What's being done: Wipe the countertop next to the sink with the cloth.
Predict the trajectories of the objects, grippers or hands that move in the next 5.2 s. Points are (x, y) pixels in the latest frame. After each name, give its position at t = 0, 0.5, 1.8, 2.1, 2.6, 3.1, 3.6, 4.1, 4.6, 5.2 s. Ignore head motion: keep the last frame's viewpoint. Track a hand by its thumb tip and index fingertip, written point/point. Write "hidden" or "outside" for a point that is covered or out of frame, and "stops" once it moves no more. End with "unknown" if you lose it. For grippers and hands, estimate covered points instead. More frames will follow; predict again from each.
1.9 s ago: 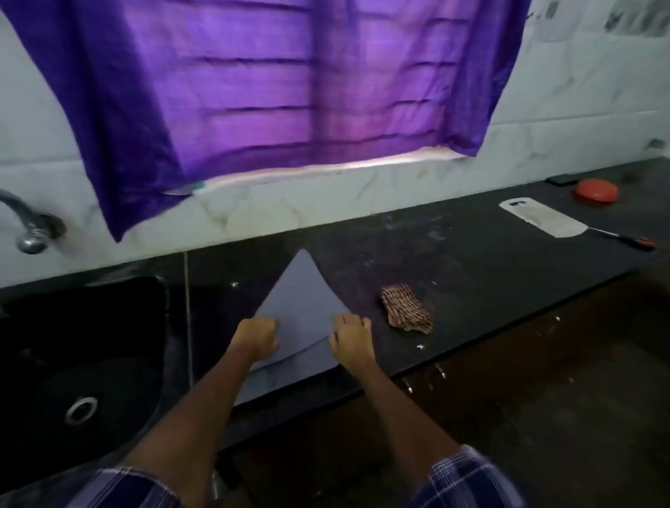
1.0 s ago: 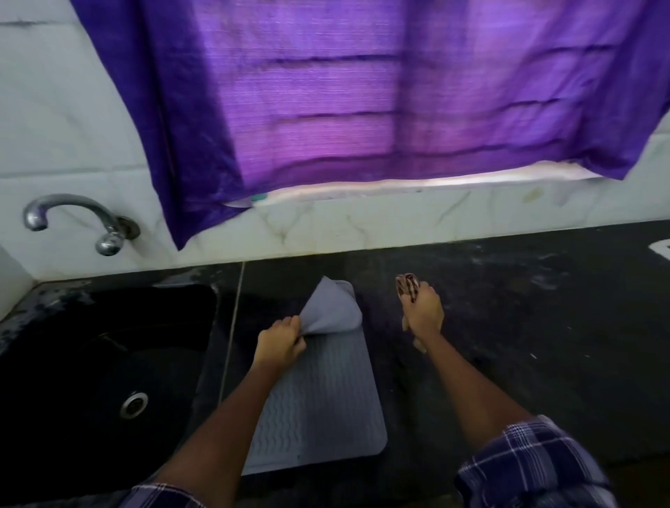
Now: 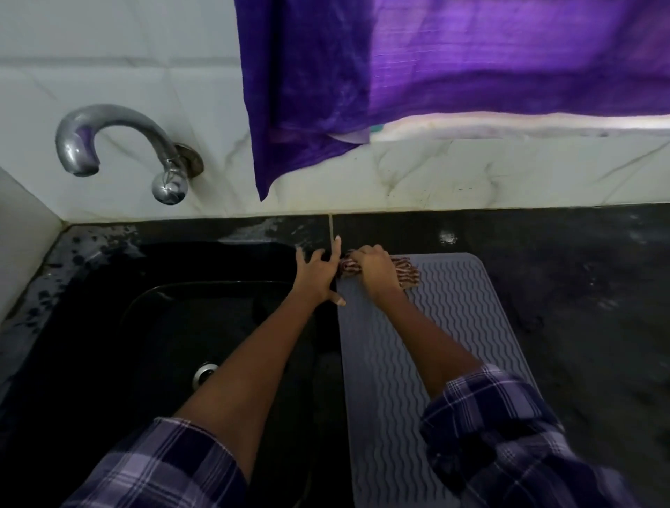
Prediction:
brown checkered cloth: (383, 270) (371, 266) (383, 341) (380, 291) (380, 298) (383, 319) (389, 390) (404, 485) outside (446, 475)
left hand: (345, 304)/(334, 237) (323, 276)/(333, 240) (320, 272)/(335, 246) (328, 277)/(336, 252) (345, 303)/(348, 274) (332, 300)/(333, 304) (336, 329)/(335, 322) (339, 364)/(341, 343) (348, 385)/(347, 374) (347, 385)/(353, 357)
right hand: (355, 265)/(351, 253) (349, 267)/(347, 256) (359, 348)/(355, 328) (358, 282)/(361, 272) (366, 295)/(366, 282) (372, 320)/(380, 305) (377, 379)/(369, 368) (387, 461)/(384, 445) outside/(381, 486) (413, 438)/(401, 422)

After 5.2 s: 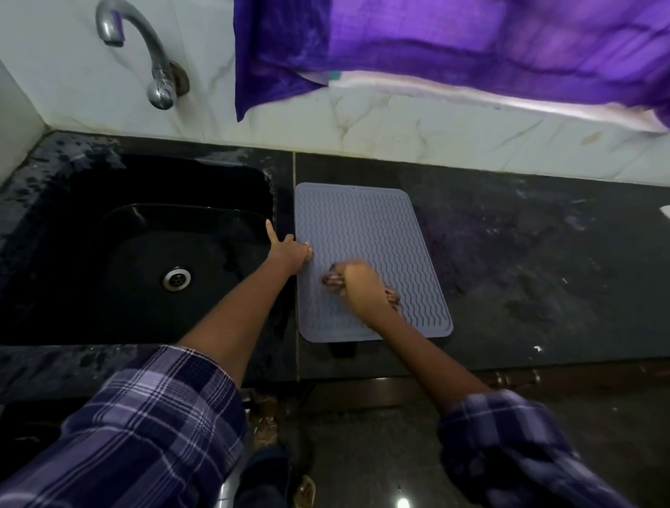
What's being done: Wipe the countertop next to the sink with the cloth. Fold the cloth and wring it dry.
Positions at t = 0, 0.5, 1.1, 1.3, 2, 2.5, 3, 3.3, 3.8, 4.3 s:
brown checkered cloth: (358, 287) (380, 284) (362, 213) (355, 204) (355, 188) (348, 173) (350, 148) (338, 140) (373, 166) (360, 164)
left hand: (298, 260)/(304, 246) (342, 247)/(336, 248) (343, 197)/(345, 189) (322, 203)/(329, 189) (349, 156)/(344, 169) (361, 124)/(353, 138) (341, 98)/(342, 117) (351, 82)/(357, 99) (364, 156)/(360, 145) (337, 153)/(351, 129)
right hand: (341, 284)/(335, 279) (377, 273)/(369, 263) (380, 208)/(364, 208) (373, 206)/(370, 198) (380, 167)/(384, 151) (371, 176)/(375, 167) (359, 182)/(350, 180) (369, 165)/(409, 133) (391, 118)/(377, 127) (383, 158)/(401, 146)

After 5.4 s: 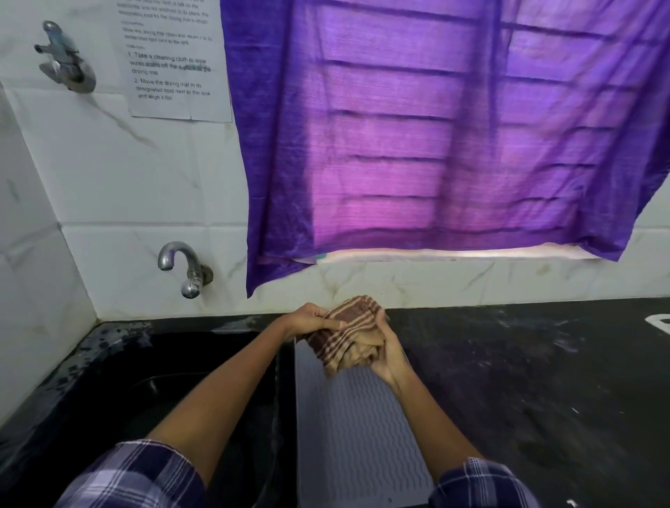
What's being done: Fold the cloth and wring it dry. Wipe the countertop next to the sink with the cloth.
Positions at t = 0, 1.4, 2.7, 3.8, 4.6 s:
brown checkered cloth: (348, 334) (332, 370) (328, 354) (334, 387) (346, 458)
left hand: (344, 329)/(341, 332) (301, 376)/(299, 330) (300, 378)/(300, 358) (302, 396)/(298, 384) (304, 442)/(301, 402)
right hand: (371, 310)/(345, 319) (323, 370)/(326, 370) (324, 351)/(321, 346) (326, 392)/(329, 387) (324, 469)/(320, 452)

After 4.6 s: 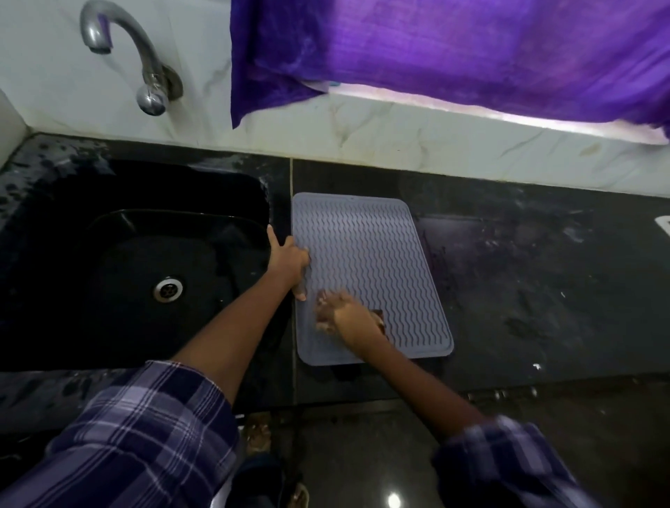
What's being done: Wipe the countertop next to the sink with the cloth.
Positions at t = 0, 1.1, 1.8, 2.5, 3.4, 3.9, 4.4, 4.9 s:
brown checkered cloth: (343, 315) (363, 356) (372, 342) (378, 218) (352, 194) (358, 225) (357, 267) (353, 252)
left hand: (302, 298)/(299, 260) (307, 320)/(302, 287) (306, 321)/(305, 284) (314, 240)/(308, 219) (317, 241)/(309, 221) (319, 239)/(313, 209) (315, 240)/(306, 214) (316, 240)/(313, 196)
right hand: (321, 323)/(317, 307) (358, 352)/(349, 343) (361, 342)/(363, 336) (374, 205)/(370, 206) (344, 195)/(341, 192) (343, 220)/(346, 226) (347, 261)/(350, 260) (347, 250)/(339, 245)

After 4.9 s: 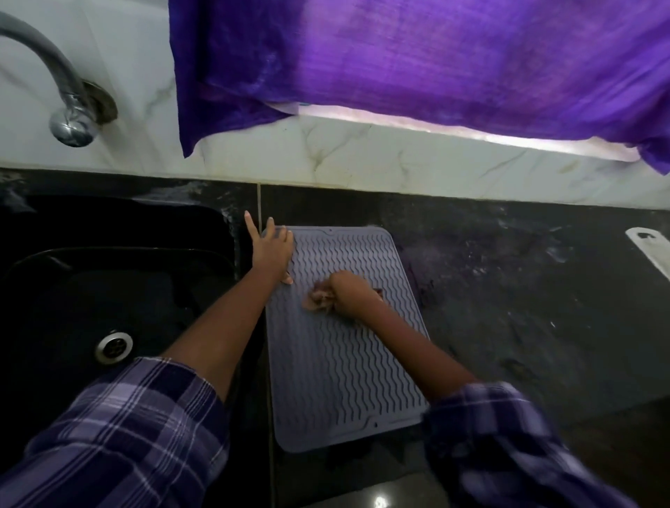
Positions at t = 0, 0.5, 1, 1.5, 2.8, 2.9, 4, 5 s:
brown checkered cloth: (335, 299) (335, 298) (349, 319) (370, 370) (395, 347) (392, 329) (353, 253) (363, 324)
left hand: (291, 282)/(286, 229) (298, 351)/(295, 293) (298, 371)/(289, 323) (308, 394)/(300, 337) (307, 351)/(290, 317) (311, 336)/(296, 299) (314, 280)/(307, 237) (318, 280)/(308, 240)
right hand: (328, 298)/(318, 289) (326, 299)/(329, 286) (334, 326)/(338, 317) (358, 363)/(352, 361) (391, 333)/(380, 336) (383, 319)/(378, 326) (345, 250)/(346, 248) (346, 320)/(348, 321)

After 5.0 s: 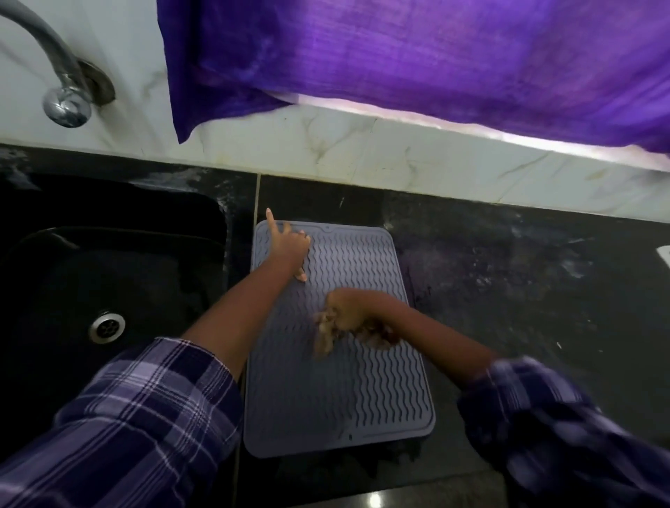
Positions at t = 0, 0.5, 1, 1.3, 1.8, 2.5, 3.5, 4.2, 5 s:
brown checkered cloth: (348, 329) (344, 338) (342, 331) (373, 390) (362, 447) (321, 350) (348, 239) (351, 277) (365, 352)
left hand: (308, 279)/(302, 237) (308, 281)/(303, 240) (302, 303)/(298, 293) (306, 307)/(300, 293) (305, 358)/(291, 329) (265, 340)/(265, 314) (313, 284)/(305, 255) (315, 288)/(303, 260) (315, 284)/(307, 253)
right hand: (329, 324)/(332, 324) (342, 340)/(337, 329) (340, 337)/(332, 320) (364, 370)/(371, 382) (357, 450)/(360, 436) (313, 347)/(307, 334) (346, 238)/(345, 230) (337, 272)/(339, 263) (355, 357)/(355, 344)

